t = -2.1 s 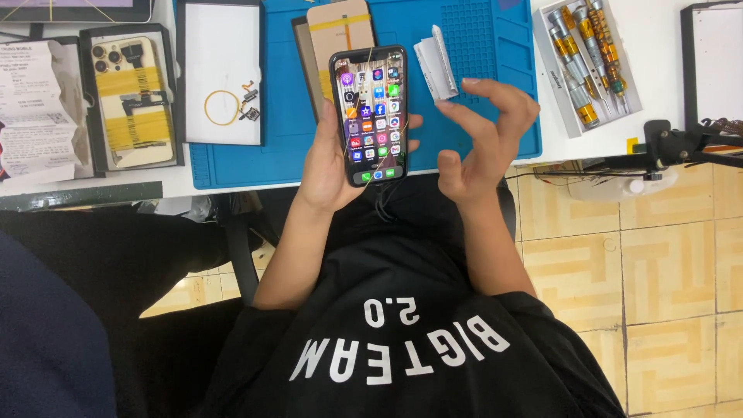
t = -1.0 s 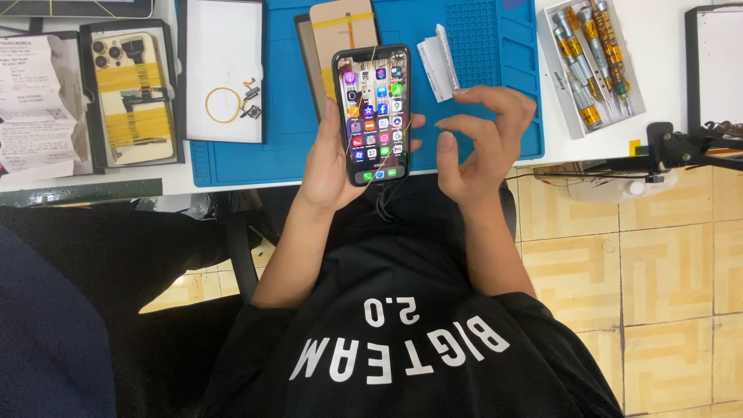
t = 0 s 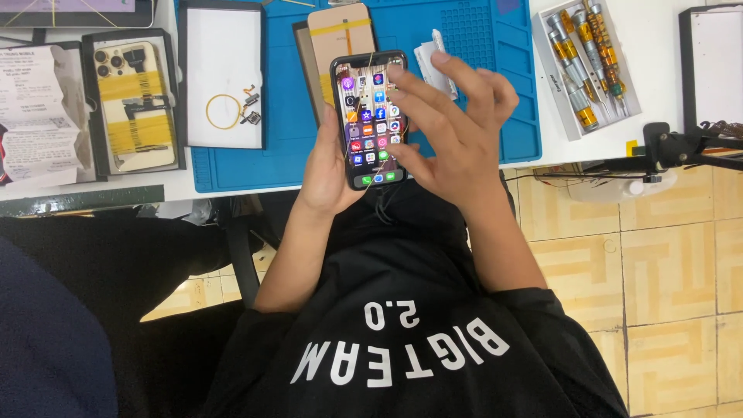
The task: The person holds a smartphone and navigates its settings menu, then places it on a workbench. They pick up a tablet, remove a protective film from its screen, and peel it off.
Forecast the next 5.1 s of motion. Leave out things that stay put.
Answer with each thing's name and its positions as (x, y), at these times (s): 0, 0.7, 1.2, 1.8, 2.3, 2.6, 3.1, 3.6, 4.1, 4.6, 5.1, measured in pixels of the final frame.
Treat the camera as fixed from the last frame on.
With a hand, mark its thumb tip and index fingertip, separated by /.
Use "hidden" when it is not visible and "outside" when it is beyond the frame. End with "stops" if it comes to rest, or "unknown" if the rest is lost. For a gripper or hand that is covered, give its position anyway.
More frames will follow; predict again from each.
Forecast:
black smartphone: (370, 120) (370, 119) (370, 120) (370, 119) (372, 116) (367, 117) (365, 116) (405, 120) (374, 110) (344, 100) (347, 102)
folded white paper slip: (432, 64) (432, 64) (432, 64) (432, 64) (432, 64) (428, 68) (434, 71) (489, 100) (492, 100) (440, 108) (398, 112)
black charging cable: (382, 209) (380, 208) (381, 208) (381, 208) (383, 205) (383, 206) (389, 211) (417, 226) (387, 227) (363, 223) (361, 219)
left hand: (328, 110)/(377, 83) (328, 106)/(382, 84) (324, 104)/(380, 86) (326, 108)/(387, 93) (329, 105)/(388, 83) (323, 102)/(387, 77) (319, 102)/(388, 77) (403, 128)/(381, 54) (365, 101)/(342, 40) (348, 71)/(301, 33) (343, 70)/(313, 52)
right hand: (386, 149)/(399, 98) (427, 182)/(421, 161) (376, 193)/(378, 158) (380, 194)/(380, 162) (427, 96)/(460, 54) (428, 94)/(448, 60) (441, 90)/(446, 61) (484, 108)/(497, 77) (478, 116)/(470, 102) (450, 114)/(456, 95) (420, 122)/(404, 107)

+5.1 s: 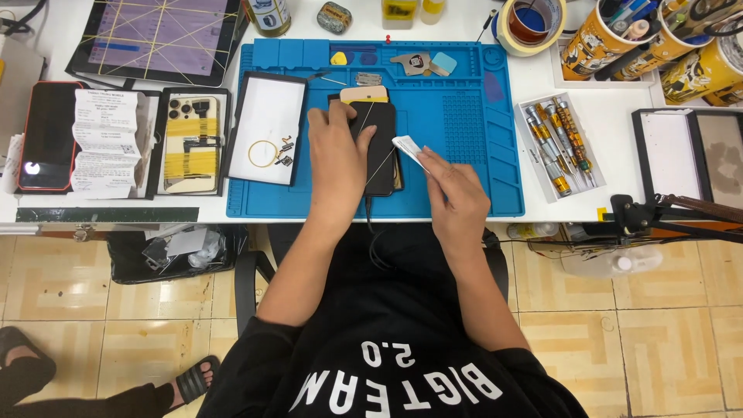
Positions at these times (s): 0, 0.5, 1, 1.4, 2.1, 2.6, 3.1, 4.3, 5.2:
black smartphone: (371, 149) (375, 147) (375, 147) (375, 147) (375, 147) (375, 147) (375, 147) (487, 196) outside
folded white paper slip: (413, 152) (410, 154) (401, 151) (374, 135) (366, 130) (369, 136) (374, 147) (496, 209) outside
black charging cable: (374, 242) (374, 242) (374, 242) (374, 242) hidden hidden hidden hidden outside
left hand: (370, 126)/(349, 112) (359, 124)/(353, 133) (360, 119)/(354, 130) (364, 117)/(361, 126) (381, 170)/(373, 172) (376, 156)/(367, 159) (373, 155)/(368, 157) (456, 219)/(463, 169) (480, 251)/(492, 234)
right hand: (428, 168)/(416, 154) (428, 174)/(409, 160) (419, 171)/(398, 164) (400, 156)/(378, 145) (397, 149)/(380, 139) (404, 154)/(381, 139) (408, 150)/(379, 131) (471, 249)/(490, 175) outside

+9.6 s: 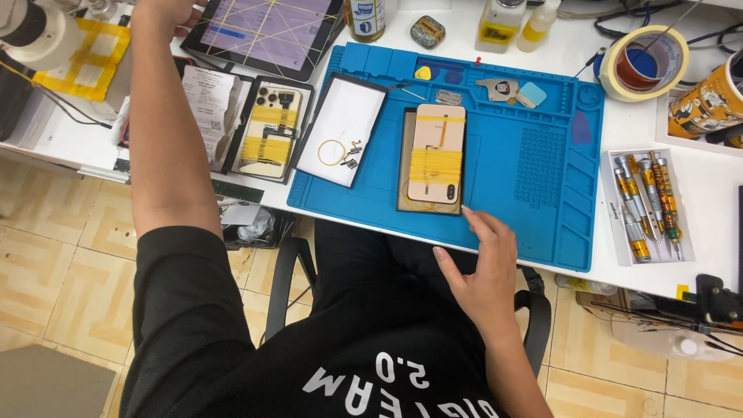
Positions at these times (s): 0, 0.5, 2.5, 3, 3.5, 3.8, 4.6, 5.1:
gold phone with yellow bands on a black tray: (437, 156) (433, 155) (569, 158) (568, 169) (572, 179) stops
black tablet: hidden hidden hidden hidden hidden (431, 230) (442, 192) (446, 215)
right hand: (438, 248)/(468, 210) (397, 204)/(464, 151) (536, 189)/(624, 140) (544, 198)/(605, 159) (570, 197)/(493, 168) (505, 197)/(476, 179) (527, 181)/(523, 149) (559, 173)/(555, 161)

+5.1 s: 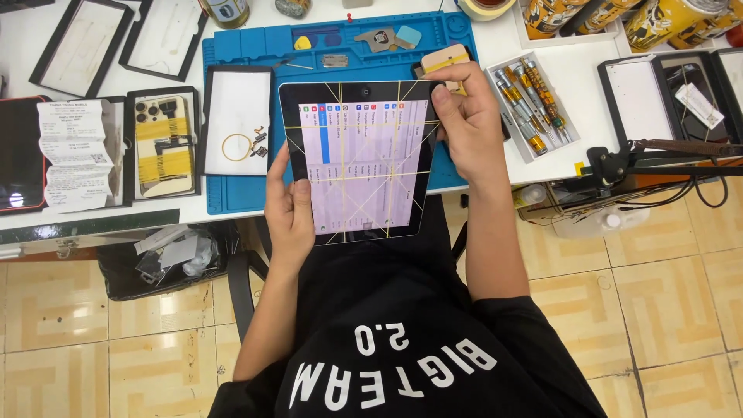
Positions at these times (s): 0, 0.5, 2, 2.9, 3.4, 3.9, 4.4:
black tablet: (360, 163) (373, 142) (325, 148) (388, 86) (366, 104) (354, 123) (404, 82)
left hand: (304, 183)/(287, 148) (240, 169)/(283, 128) (231, 172)/(210, 132) (299, 83)/(273, 88) (327, 111)/(322, 115) (212, 78)/(253, 74) (301, 146)/(277, 122)
right hand: (437, 89)/(433, 81) (463, 83)/(462, 80) (487, 138)/(451, 128) (410, 103)/(449, 58) (388, 118)/(405, 89) (375, 123)/(401, 99) (438, 64)/(472, 40)

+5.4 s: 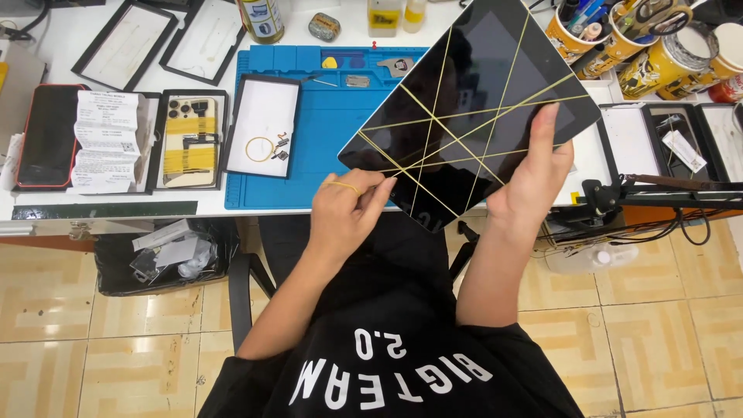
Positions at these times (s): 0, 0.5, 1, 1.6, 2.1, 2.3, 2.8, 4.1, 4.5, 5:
black tablet: (474, 116) (404, 248) (394, 230) (396, 211) (429, 245) (456, 267) (435, 267) (452, 259) (451, 160) (448, 191)
yellow rubber bands: (342, 186) (281, 215) (242, 188) (313, 220) hidden hidden hidden hidden hidden hidden
left hand: (392, 183)/(385, 187) (316, 215)/(317, 233) (280, 173)/(260, 139) (355, 217)/(359, 206) (267, 335)/(265, 341) (318, 295)/(317, 302) (298, 248)/(298, 250) (476, 133)/(478, 118) (357, 157)/(347, 156) (386, 197)/(386, 195)
right hand: (560, 98)/(542, 100) (454, 198)/(455, 193) (429, 183)/(423, 186) (432, 177)/(429, 181) (457, 201)/(450, 194) (482, 211)/(468, 215) (457, 200)/(445, 198) (499, 218)/(488, 214) (518, 144)/(512, 138) (503, 169)/(502, 164)

